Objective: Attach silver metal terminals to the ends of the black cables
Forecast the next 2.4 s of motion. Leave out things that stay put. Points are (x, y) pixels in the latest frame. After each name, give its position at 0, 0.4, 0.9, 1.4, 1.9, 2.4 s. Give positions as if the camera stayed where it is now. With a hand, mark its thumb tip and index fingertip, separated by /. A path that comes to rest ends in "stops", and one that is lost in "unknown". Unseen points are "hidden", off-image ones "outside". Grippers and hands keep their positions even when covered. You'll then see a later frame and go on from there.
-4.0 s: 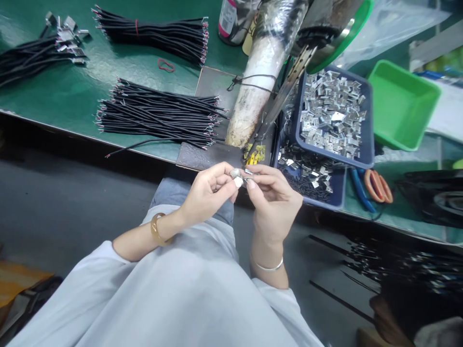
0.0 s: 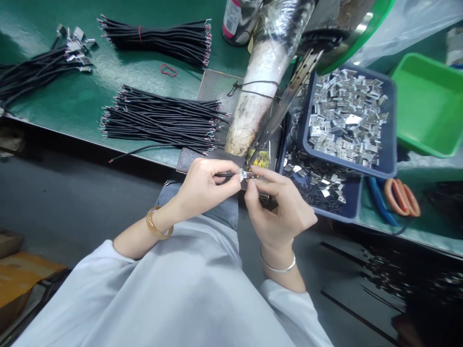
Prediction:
black cable: (222, 175) (221, 174) (222, 173) (219, 193) (213, 192) (214, 186)
silver metal terminal: (250, 175) (248, 173) (248, 173) (253, 186) (243, 189) (244, 183)
left hand: (240, 177)/(244, 185) (241, 176)/(241, 185) (240, 175)/(243, 183) (241, 189)/(241, 195) (238, 197)/(242, 203) (235, 185)/(234, 193)
right hand: (248, 180)/(249, 187) (250, 177)/(250, 184) (247, 178)/(247, 187) (258, 180)/(262, 186) (248, 191)/(245, 195) (254, 187)/(254, 190)

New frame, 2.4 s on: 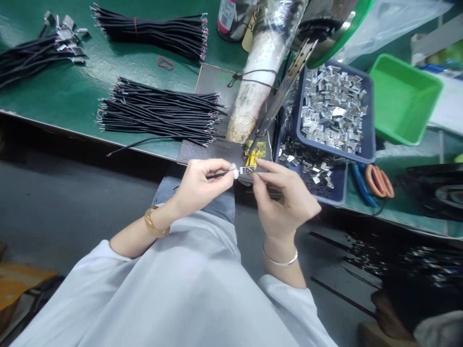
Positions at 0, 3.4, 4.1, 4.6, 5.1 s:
black cable: hidden (170, 156) (204, 163) (215, 174) (214, 176)
silver metal terminal: hidden (323, 123) (287, 159) (292, 166) (317, 167)
left hand: (236, 173)/(235, 181) (186, 144)/(198, 138) (234, 166)/(224, 167) (246, 177)/(237, 173) (255, 172)/(234, 179)
right hand: (254, 174)/(255, 176) (325, 120)/(328, 121) (292, 165)/(293, 169) (292, 173)/(300, 177) (315, 170)/(319, 174)

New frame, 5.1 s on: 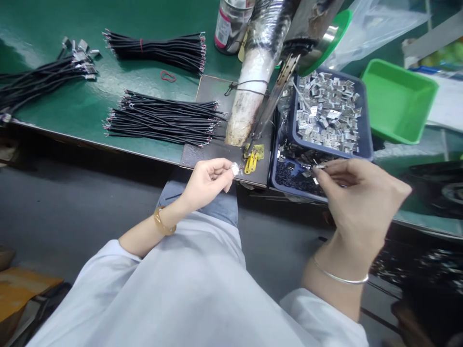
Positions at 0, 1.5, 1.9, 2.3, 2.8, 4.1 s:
black cable: (215, 177) (222, 173) (223, 164) stops
silver metal terminal: (315, 168) (248, 164) (252, 158) (251, 156) (252, 156) (248, 162)
left hand: (253, 172)/(234, 180) (248, 173)/(240, 178) (243, 162)/(241, 169) (242, 159)/(241, 168) (245, 160)/(242, 168) (240, 160)/(246, 170)
right hand: (313, 171)/(318, 175) (254, 173)/(254, 172) (249, 171)/(250, 178) (248, 169)/(247, 178) (247, 171)/(246, 181) (249, 168)/(251, 174)

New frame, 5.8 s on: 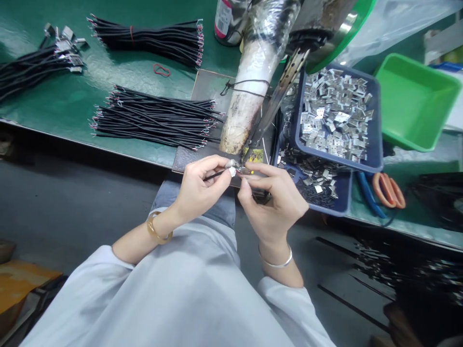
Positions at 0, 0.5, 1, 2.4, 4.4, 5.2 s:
black cable: (214, 174) (215, 200) (213, 184) (220, 196) (209, 208) (214, 216)
silver metal terminal: (242, 170) (243, 220) (246, 193) (252, 194) (197, 186) hidden
left hand: (235, 170)/(236, 173) (243, 223)/(231, 213) (248, 197)/(235, 190) (240, 198)/(244, 202) (223, 248)/(221, 259) (236, 206)/(236, 206)
right hand: (243, 177)/(243, 185) (312, 182)/(304, 185) unknown

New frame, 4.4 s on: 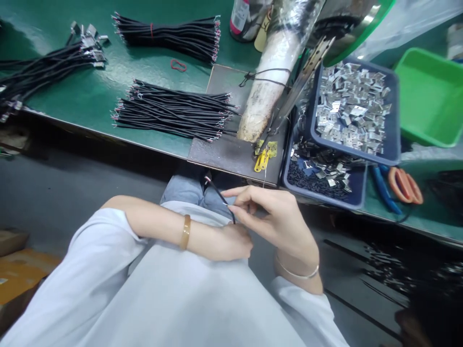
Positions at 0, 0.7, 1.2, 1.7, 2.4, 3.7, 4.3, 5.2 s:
black cable: (221, 199) (232, 199) (215, 171) (218, 171) (228, 176) (229, 168) (233, 157) (235, 155)
silver metal terminal: hidden hidden hidden (356, 119) (261, 168) (259, 163) (267, 151) (261, 152)
left hand: (232, 239)/(231, 249) (255, 188)/(256, 188) (243, 179)/(231, 176) (250, 173)/(241, 175) (261, 178)/(253, 180) (255, 168)/(252, 173) (258, 156)/(255, 164) (255, 156)/(258, 161)
right hand: (231, 205)/(240, 215) (250, 194)/(247, 204) unknown

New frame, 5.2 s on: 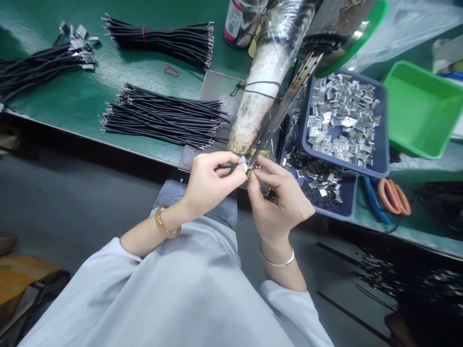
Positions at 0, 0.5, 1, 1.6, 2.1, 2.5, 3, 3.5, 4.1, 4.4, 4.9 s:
black cable: (225, 166) (226, 170) (225, 169) (227, 169) (224, 173) (225, 169) (225, 179) (222, 194) (216, 189) (216, 184) (222, 170)
silver metal terminal: (252, 164) (250, 168) (251, 171) (253, 168) (250, 174) (251, 166) (252, 183) (257, 195) (247, 188) (248, 183) (252, 167)
left hand: (245, 167)/(248, 173) (240, 170)/(245, 178) (241, 172)/(245, 180) (238, 169)/(246, 178) (240, 176)/(246, 181) (240, 169)/(246, 174) (254, 185)/(246, 189) (266, 204)/(242, 209) (241, 196)/(243, 198) (239, 185)/(238, 188) (242, 169)/(247, 173)
right hand: (251, 172)/(250, 176) (250, 173)/(250, 178) (249, 175)/(251, 185) (250, 174)/(252, 180) (249, 178)/(250, 185) (248, 171)/(251, 177) (252, 186)/(252, 193) (267, 185)/(270, 191) (295, 195)/(285, 200) (272, 190)/(278, 187) (251, 176)/(252, 181)

